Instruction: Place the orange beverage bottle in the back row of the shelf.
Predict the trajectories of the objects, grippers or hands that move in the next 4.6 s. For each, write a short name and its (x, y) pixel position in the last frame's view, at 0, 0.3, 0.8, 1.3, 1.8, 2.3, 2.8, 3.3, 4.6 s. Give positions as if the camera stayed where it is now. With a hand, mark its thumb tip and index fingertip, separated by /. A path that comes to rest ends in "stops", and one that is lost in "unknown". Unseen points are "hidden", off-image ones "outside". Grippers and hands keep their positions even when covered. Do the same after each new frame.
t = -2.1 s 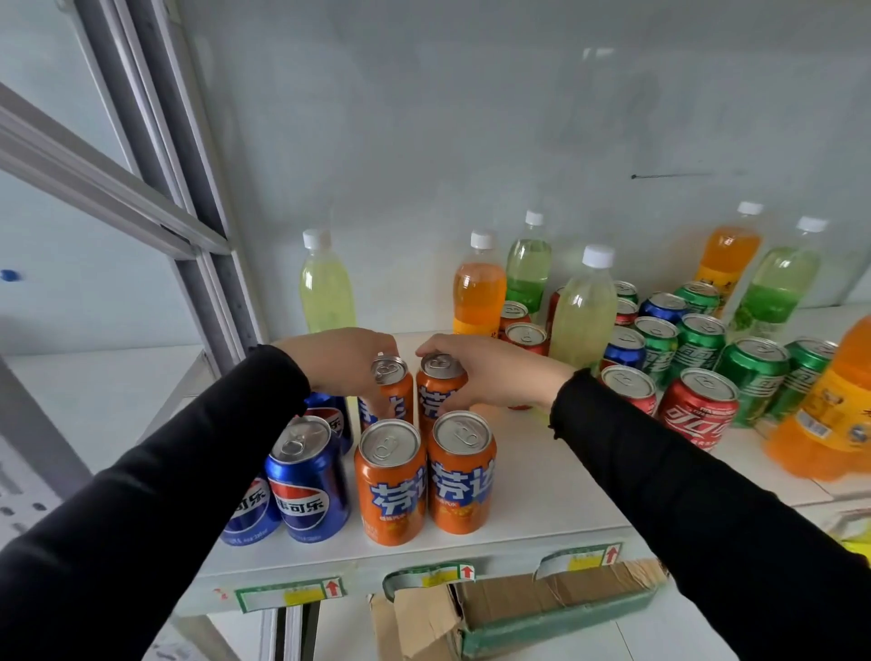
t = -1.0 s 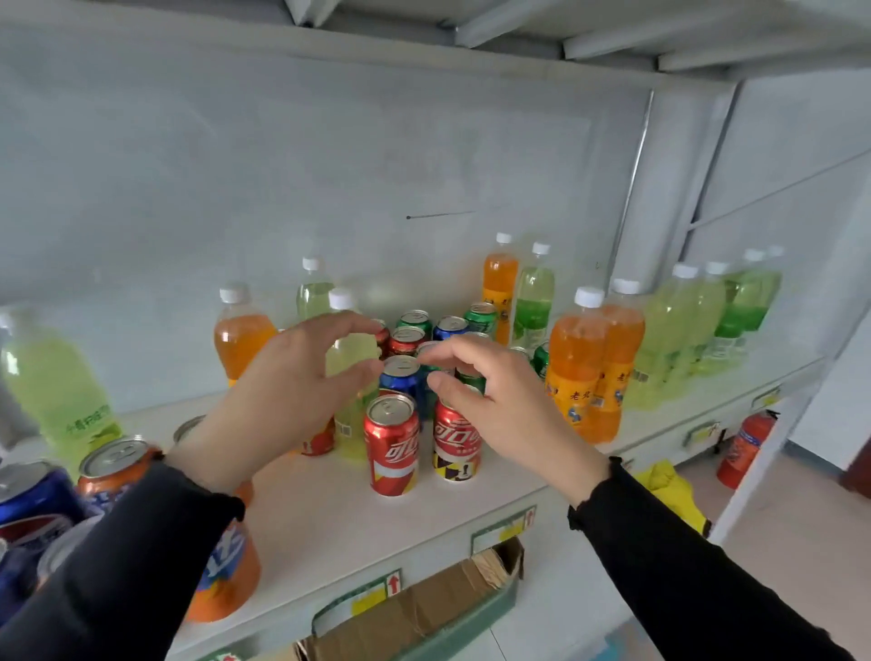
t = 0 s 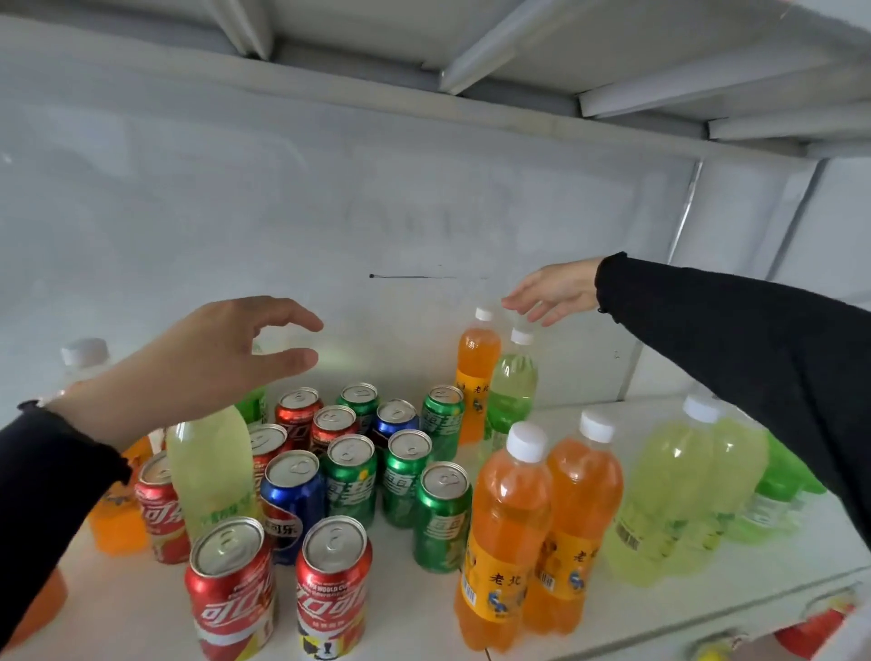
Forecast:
orange soda bottle: (476, 375) (478, 371) (473, 324) (408, 282) (407, 319) (521, 312) (709, 321) (601, 367) (548, 392)
orange soda bottle: (116, 484) (116, 484) (116, 484) (100, 455) (32, 410) hidden (503, 337) (506, 350) (468, 423)
left hand: (321, 351)/(327, 326) (281, 320)/(288, 293) (63, 298)/(51, 271) (110, 460)/(81, 405) (81, 408)/(46, 361) (133, 398)/outside (518, 347)/(459, 281) (522, 348)/(507, 324) (491, 451)/(474, 408)
right hand: (500, 308)/(510, 303) (480, 352)/(478, 346) (466, 310)/(455, 293) (396, 254)/(398, 226) (383, 289)/(401, 237) (518, 326)/(545, 217) (705, 309)/(718, 247) (584, 333)/(587, 297) (533, 399)/(536, 385)

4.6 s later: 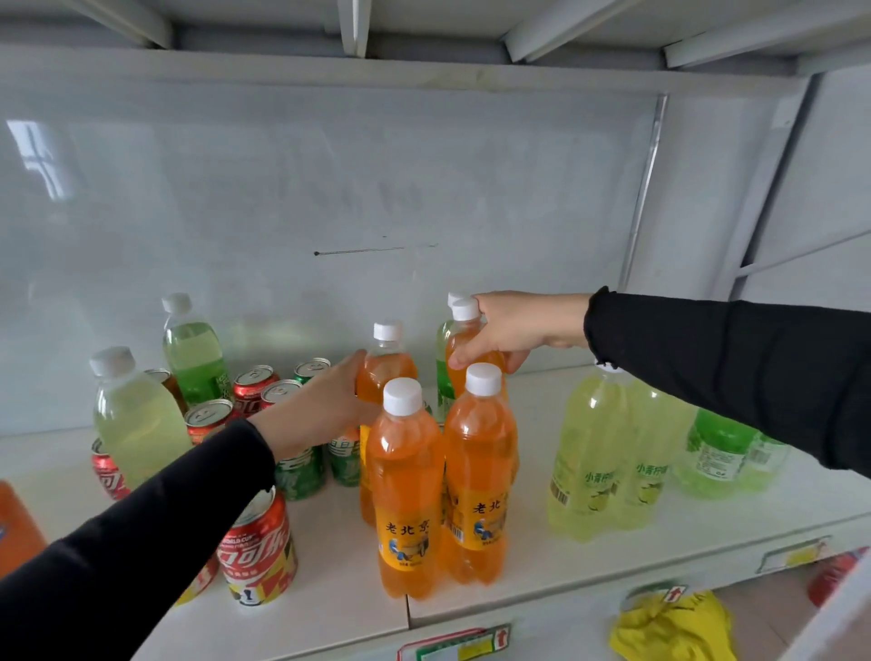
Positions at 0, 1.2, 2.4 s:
orange soda bottle: (471, 354) (453, 370) (449, 395)
left hand: (404, 414)/(397, 374) (414, 399)/(402, 361) (401, 385)/(387, 343)
right hand: (450, 362)/(459, 348) (444, 377)/(440, 346) (477, 359)/(479, 348)

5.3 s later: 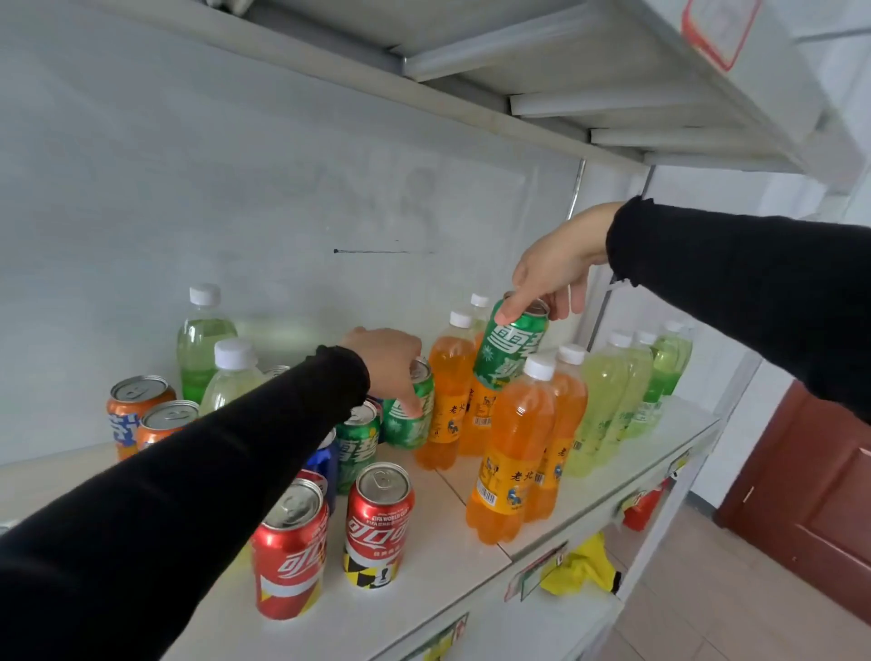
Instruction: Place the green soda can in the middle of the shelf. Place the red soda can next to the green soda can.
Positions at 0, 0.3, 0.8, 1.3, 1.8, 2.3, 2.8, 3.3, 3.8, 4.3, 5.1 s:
green Sprite can: (510, 342) (496, 302) (422, 358) (411, 605) (468, 634) (475, 585) (442, 538) (441, 547) stops
green Sprite can: (408, 405) (399, 349) (282, 393) outside outside (378, 611) (373, 555) stops
red Coca-Cola can: (290, 549) (290, 549) (290, 549) (290, 549) (290, 549) (290, 549) (290, 549) (290, 549) (297, 541) (269, 545) outside
red Coca-Cola can: (377, 525) (377, 525) (377, 525) (377, 525) (377, 525) (377, 525) (377, 525) (377, 525) (384, 475) (414, 447) outside
left hand: (423, 411)/(411, 368) (410, 360)/(401, 306) (305, 400)/(290, 325) outside/(245, 593) outside/(266, 645) (416, 639)/(381, 539) (400, 565)/(379, 481) (343, 541)/(316, 476) (335, 503)/(287, 481) (293, 541)/(263, 488) outside/(141, 619)
right hand: (491, 326)/(532, 322) (492, 272)/(519, 277) (446, 326)/(461, 297) (408, 585)/(409, 502) (458, 614)/(449, 541) (461, 573)/(451, 498) (428, 514)/(433, 463) (432, 476)/(428, 425) (353, 487)/(382, 464) (384, 445)/(412, 398) outside/(262, 570)

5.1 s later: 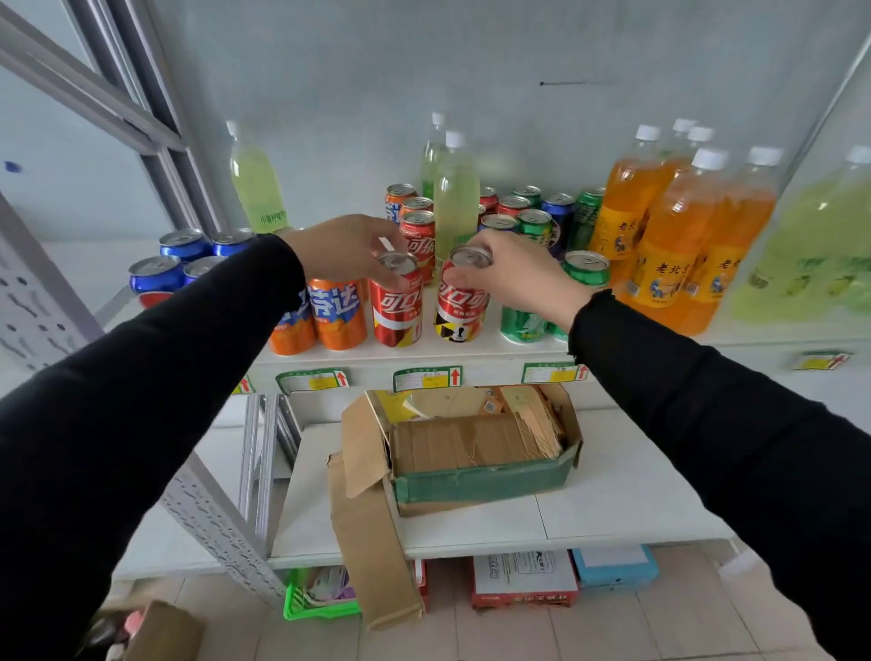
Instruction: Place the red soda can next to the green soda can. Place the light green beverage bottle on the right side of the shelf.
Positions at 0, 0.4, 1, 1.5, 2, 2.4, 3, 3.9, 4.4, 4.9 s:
light green lime soda bottle: (256, 184) (256, 184) (256, 184) (256, 184) (256, 184) (262, 189) (289, 40) outside outside (826, 99)
light green lime soda bottle: (456, 198) (456, 198) (456, 198) (454, 207) (451, 208) (448, 207) (465, 98) outside outside outside
left hand: (407, 287)/(406, 258) (403, 290)/(409, 258) (388, 229)/(397, 220) (406, 209)/(408, 196) (267, 170)/(197, 124) (282, 187)/(239, 166) (320, 33)/outside outside outside (862, 88)/(847, 44)
right hand: (437, 272)/(460, 257) (428, 283)/(443, 258) (480, 207)/(479, 195) (452, 217)/(464, 169) (444, 225)/(443, 183) (434, 226)/(437, 180) (434, 119)/(474, 57) outside outside outside

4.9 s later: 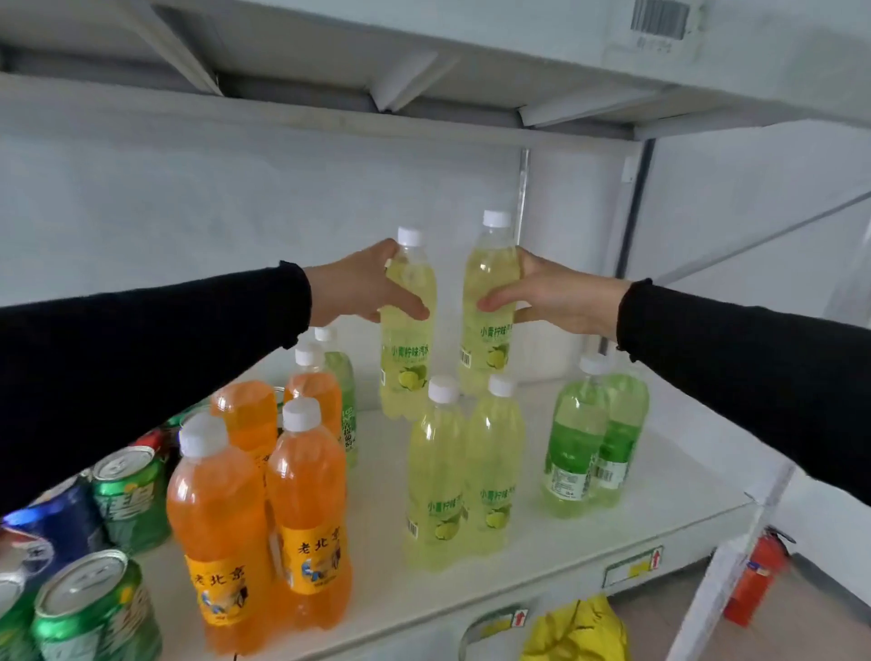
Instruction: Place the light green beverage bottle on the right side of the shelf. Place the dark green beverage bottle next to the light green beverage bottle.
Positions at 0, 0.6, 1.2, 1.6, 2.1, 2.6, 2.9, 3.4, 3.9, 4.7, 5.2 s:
light green lime soda bottle: (407, 324) (409, 375) (414, 381) (413, 382) (413, 382) (413, 378) (411, 394) stops
light green lime soda bottle: (490, 304) (460, 369) (462, 381) (461, 383) (459, 383) (461, 375) (466, 386) stops
green-label grape soda bottle: (27, 393) (27, 393) (27, 393) (27, 393) (27, 393) (27, 393) (27, 393) (27, 393) (27, 393) (27, 393) (29, 374)
green-label grape soda bottle: (336, 395) (336, 395) (336, 395) (336, 395) (336, 395) (336, 395) (336, 395) (336, 395) (317, 350) (304, 324) (317, 298)
left hand: (430, 316)/(420, 269) (429, 390)/(412, 347) (433, 372)/(433, 357) (428, 368)/(433, 358) (428, 370)/(435, 362) (427, 357)/(424, 343) (386, 306)/(392, 292) (258, 300)/(267, 288) (179, 343)/(197, 330) (6, 407)/outside (66, 361)/(25, 345)
right hand: (480, 313)/(478, 269) (476, 385)/(446, 366) (476, 396)/(446, 385) (475, 398)/(442, 383) (474, 401)/(447, 390) (478, 372)/(455, 349) (457, 319)/(439, 306) (355, 325)/(352, 318) (338, 378)/(332, 372) (315, 328)/(313, 315) (314, 284)/(330, 274)

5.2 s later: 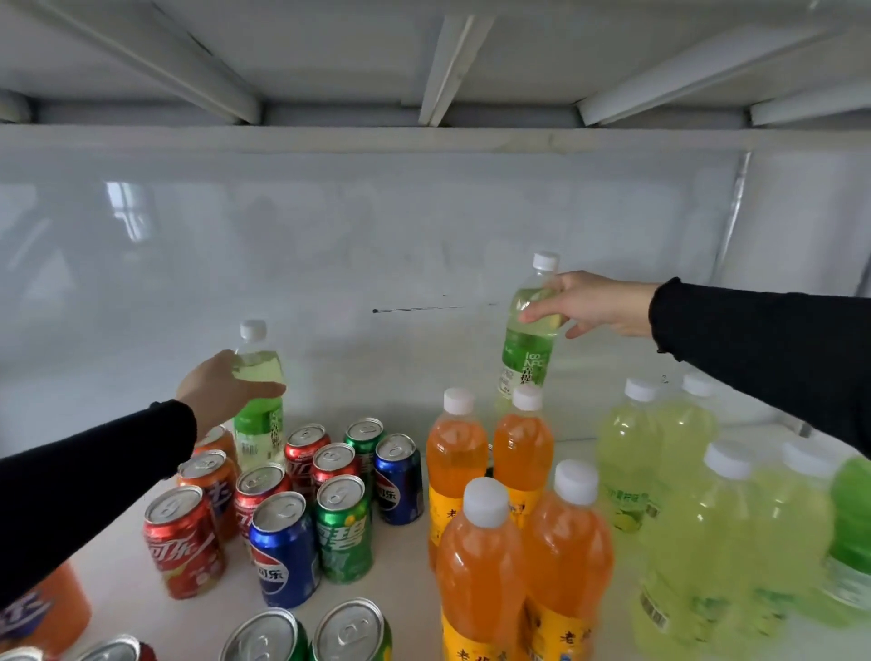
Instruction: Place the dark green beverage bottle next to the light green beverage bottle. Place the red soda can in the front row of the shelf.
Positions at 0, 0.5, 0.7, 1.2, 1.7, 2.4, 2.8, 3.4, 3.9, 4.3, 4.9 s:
green-label grape soda bottle: (257, 395) (438, 256) (591, 236) (840, 295) (777, 402) (775, 406) (783, 403) (783, 403) (787, 426) (787, 426) hidden
green-label grape soda bottle: (531, 334) (646, 273) (807, 266) outside (868, 409) (853, 416) outside (864, 411) (861, 411) (861, 411) hidden
left hand: (287, 386)/(252, 367) (454, 293)/(446, 218) (600, 281)/(605, 203) outside/(828, 255) (811, 418)/(753, 378) (790, 431)/(765, 415) (807, 415)/(778, 404) (806, 416)/(776, 405) (838, 352)/(805, 321) (708, 361)/(695, 330) (252, 460)/(272, 408)
right hand: (519, 317)/(525, 304) (629, 281)/(634, 235) (779, 281)/(784, 224) outside (834, 416)/(815, 396) (835, 442)/(804, 414) (854, 417)/(817, 402) (847, 417)/(812, 403) outside/(869, 320) outside/(820, 324) (408, 420)/(389, 373)

